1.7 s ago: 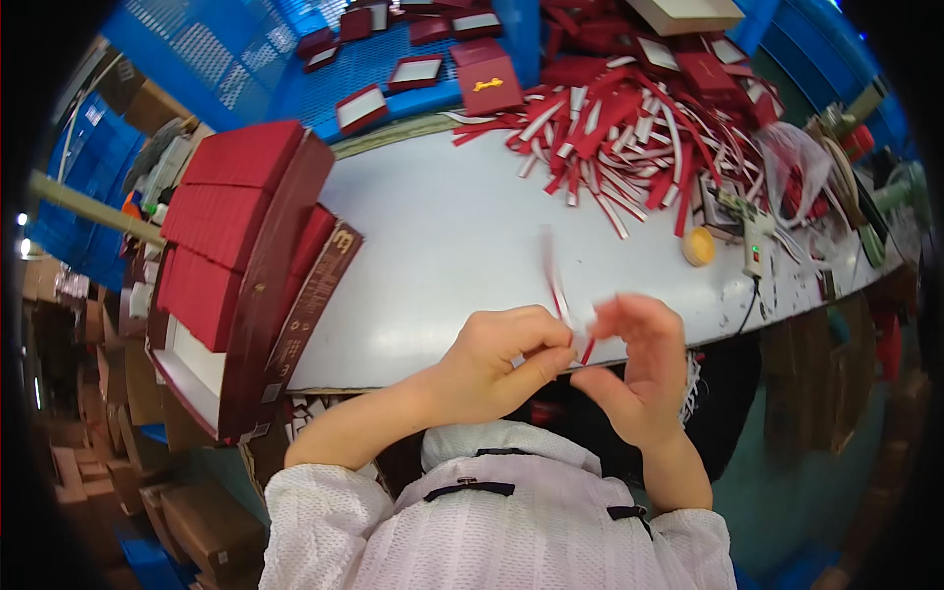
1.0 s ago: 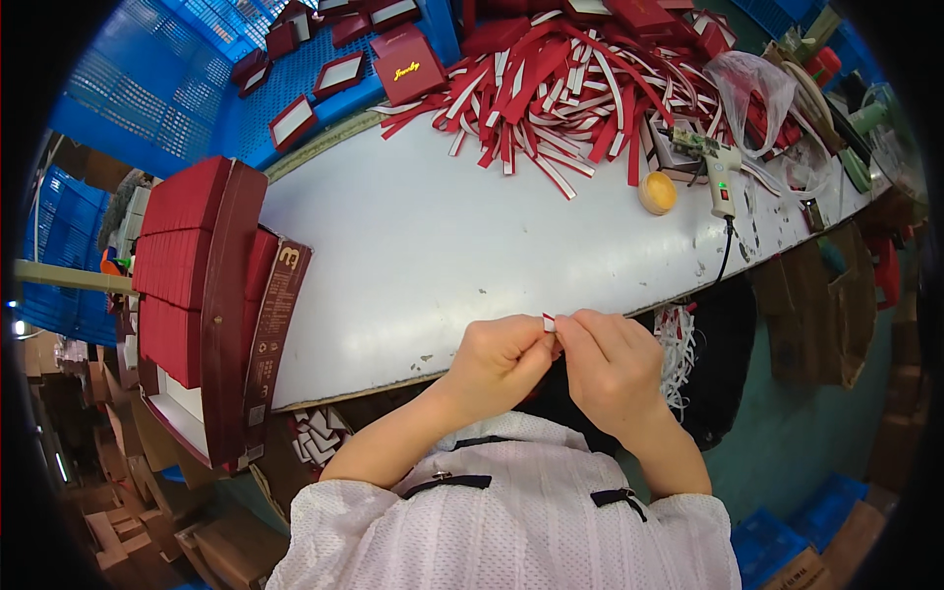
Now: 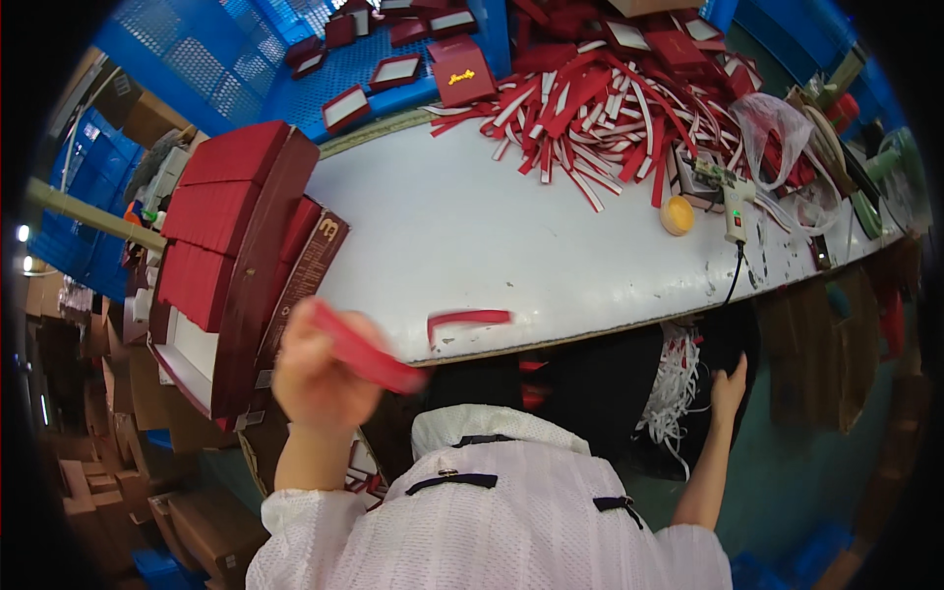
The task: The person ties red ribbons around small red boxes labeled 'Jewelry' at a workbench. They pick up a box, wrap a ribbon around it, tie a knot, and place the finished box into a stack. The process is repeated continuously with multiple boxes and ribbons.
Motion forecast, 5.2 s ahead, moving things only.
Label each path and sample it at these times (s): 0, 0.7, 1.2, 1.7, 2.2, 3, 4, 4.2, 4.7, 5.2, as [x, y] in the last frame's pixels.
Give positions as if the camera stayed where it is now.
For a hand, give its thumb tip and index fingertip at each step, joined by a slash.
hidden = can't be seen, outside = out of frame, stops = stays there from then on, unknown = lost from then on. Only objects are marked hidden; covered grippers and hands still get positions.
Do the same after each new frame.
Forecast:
red ribbon strip: [376, 361] [771, 364] hidden hidden hidden hidden hidden hidden hidden hidden
red Jewelry box lid: hidden hidden outside outside outside outside outside outside outside [438, 30]
red Jewelry box lid: [450, 21] [450, 21] [450, 21] [450, 21] [450, 21] [450, 21] [450, 21] [455, 47] [469, 104] [469, 104]
red Jewelry box lid: hidden hidden hidden hidden hidden [423, 70] [406, 84] [396, 96] [387, 116] [387, 116]
red Jewelry box lid: hidden [303, 48] [303, 48] [304, 47] [353, 47] [469, 63] [469, 63] [470, 77] hidden hidden
red Jewelry box lid: hidden [311, 64] [311, 64] [311, 64] [318, 94] [329, 111] [329, 111] hidden hidden hidden
red Jewelry box lid: hidden [339, 32] [339, 32] [339, 32] [375, 36] hidden hidden hidden hidden hidden
red Jewelry box lid: hidden [409, 34] [409, 34] [409, 34] [409, 34] [409, 34] [437, 74] [429, 80] hidden hidden
red Jewelry box lid: hidden outside outside outside outside outside outside [440, 12] [458, 52] [458, 52]
red Jewelry box lid: hidden [397, 7] [397, 7] [397, 7] [397, 7] [397, 7] [402, 41] [403, 56] [397, 74] [397, 74]
red Jewelry box lid: hidden hidden [352, 10] [352, 10] [352, 10] [358, 80] hidden hidden hidden hidden
left hand: [314, 339]/[334, 317] [502, 84]/[512, 65] [326, 57]/[311, 60] [318, 54]/[285, 60] [356, 64]/[340, 54] [386, 27]/[386, 29] [399, 12]/[399, 19] [410, 23]/[416, 23] [429, 0]/outside [431, 23]/[433, 38]
right hand: [725, 369]/[745, 353] [879, 321]/[855, 349] unknown

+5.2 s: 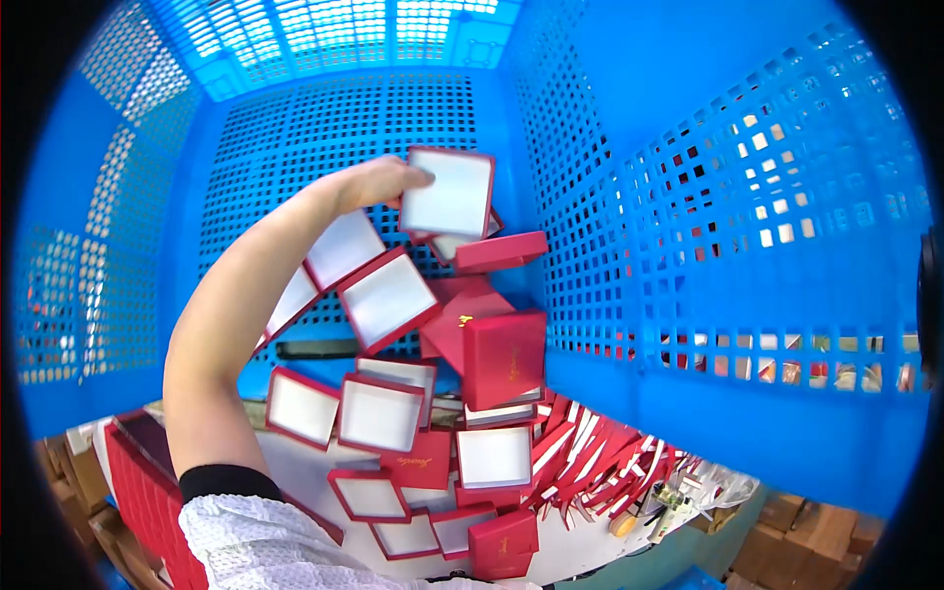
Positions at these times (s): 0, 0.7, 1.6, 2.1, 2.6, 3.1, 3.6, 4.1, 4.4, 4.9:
red Jewelry box lid: [447, 193] outside outside outside outside outside outside stops
left hand: [439, 175]/[431, 189] outside outside outside outside outside outside outside outside outside
right hand: [764, 589]/[765, 587] outside outside outside outside outside outside outside outside outside

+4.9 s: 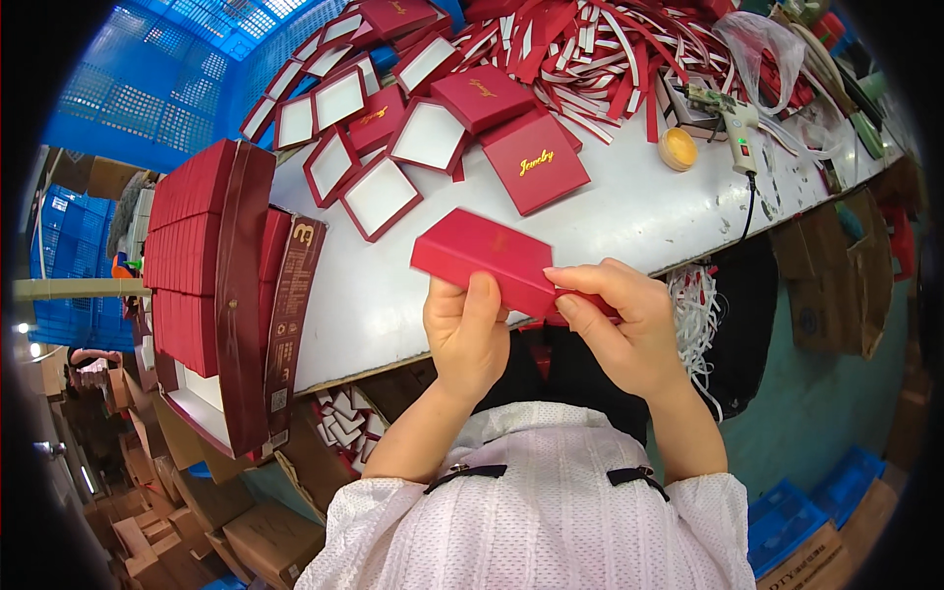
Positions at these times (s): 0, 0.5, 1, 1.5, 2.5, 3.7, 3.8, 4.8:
red ribbon strip: [553, 304] [536, 295] [527, 287] [541, 280] [578, 288] hidden hidden hidden
red Jewelry box lid: [484, 260] [492, 249] [505, 267] [505, 248] [530, 281] [417, 340] [329, 338] hidden
left hand: [472, 276]/[484, 241] [427, 253]/[462, 231] [414, 263]/[443, 248] [428, 244]/[467, 225] [471, 256]/[527, 242] [363, 363]/[373, 351] [283, 365]/[301, 353] [322, 279]/[298, 222]
right hand: [572, 297]/[562, 275] [589, 294]/[585, 275] [594, 280]/[584, 258] [617, 276]/[612, 253] [599, 293]/[615, 259] [610, 109]/[618, 103] [610, 108]/[617, 103] [522, 300]/[508, 292]

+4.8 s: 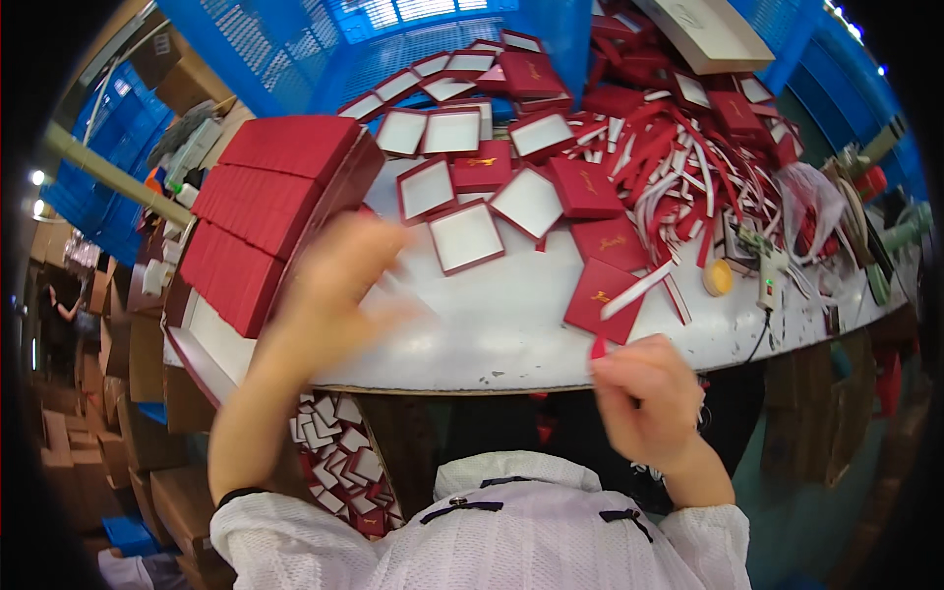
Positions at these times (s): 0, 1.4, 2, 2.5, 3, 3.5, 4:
red Jewelry box lid: [605, 299] [605, 299] [605, 299] [606, 304] [640, 313] [639, 359] [636, 356]
red ribbon strip: [627, 302] [566, 398] [605, 427] [693, 419] [692, 325] [646, 401] [641, 403]
left hand: [413, 302]/[413, 242] [490, 385]/[500, 388] [595, 429]/[609, 425] [595, 318]/[569, 264] [610, 371]/[610, 316] [587, 351]/[615, 334] [622, 376]/[615, 340]
right hand: [602, 372]/[608, 364] [717, 413]/[713, 404] [623, 442]/[654, 408] [712, 395]/[697, 403] [655, 351]/[670, 343] [652, 416]/[658, 424] [649, 419]/[657, 422]

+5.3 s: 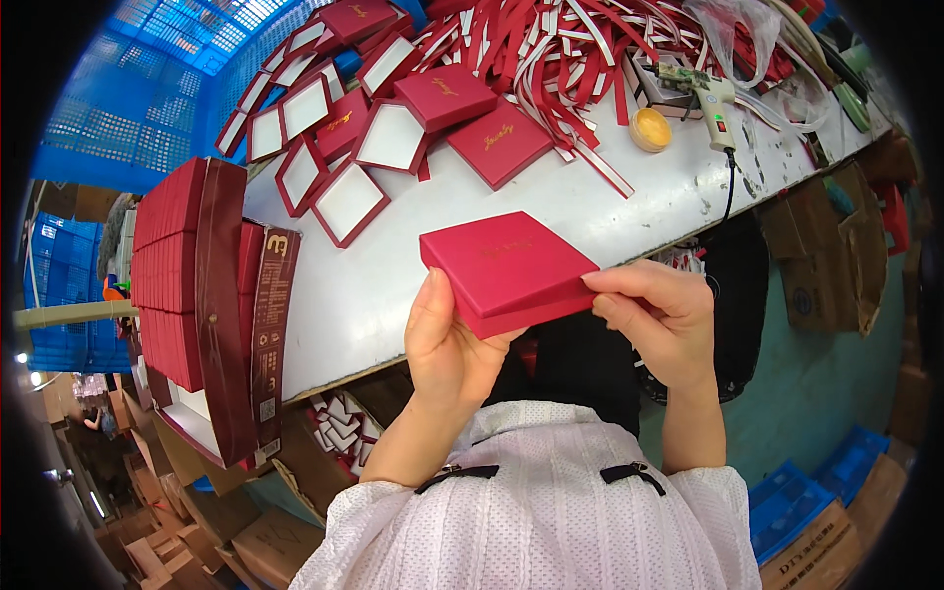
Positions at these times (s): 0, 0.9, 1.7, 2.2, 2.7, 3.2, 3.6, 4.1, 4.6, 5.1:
red Jewelry box lid: [509, 268] [505, 270] [503, 262] [513, 259] [524, 288] [512, 308] [394, 375] [135, 355] [149, 327] hidden
red ribbon strip: [546, 307] [533, 292] [570, 276] [594, 299] [565, 295] hidden hidden hidden hidden hidden
red ribbon strip: hidden hidden hidden hidden hidden hidden [593, 154] [626, 193] [569, 393] [419, 347]
left hand: [426, 272]/[476, 243] [437, 278]/[481, 241] [409, 262]/[452, 243] [439, 255]/[481, 236] [479, 251]/[528, 234] [541, 329]/[512, 252] [382, 371]/[382, 369] [122, 364]/[133, 358] [140, 334]/[152, 324] [366, 366]/[369, 352]
right hand: [602, 304]/[595, 279] [576, 308]/[576, 276] [610, 256]/[593, 234] [618, 283]/[642, 232] [593, 287]/[654, 203] [526, 303]/[521, 278] [618, 183]/[629, 172] [695, 266]/[698, 258] [741, 379]/[726, 375] [410, 325]/[399, 279]

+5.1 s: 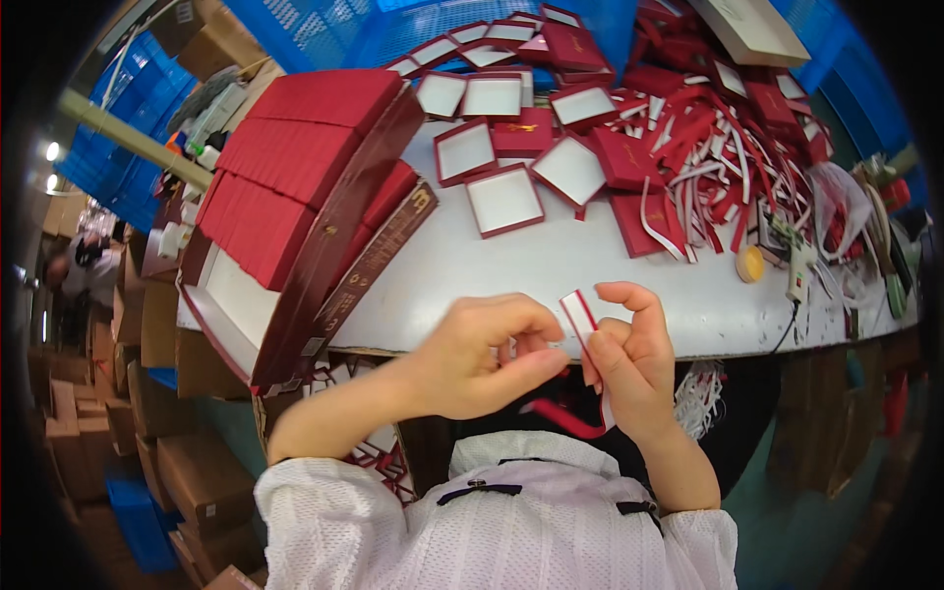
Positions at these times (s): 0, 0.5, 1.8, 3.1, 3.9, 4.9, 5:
red Jewelry box lid: [504, 201] [504, 201] [504, 201] [617, 301] [625, 329] [611, 332] [616, 328]
red ribbon strip: [593, 354] [616, 339] [639, 400] [670, 390] [662, 378] [689, 361] [690, 362]
left hand: [549, 351]/[553, 340] [606, 353]/[604, 358] [621, 384]/[637, 359] [604, 307]/[625, 287] [632, 349]/[643, 324] [552, 309]/[583, 297] [573, 308]/[600, 289]
right hand: [598, 334]/[600, 295] [635, 362]/[642, 347] [664, 415]/[671, 401] [690, 360]/[679, 369] [660, 396]/[673, 410] [685, 357]/[682, 337] [680, 361]/[679, 341]

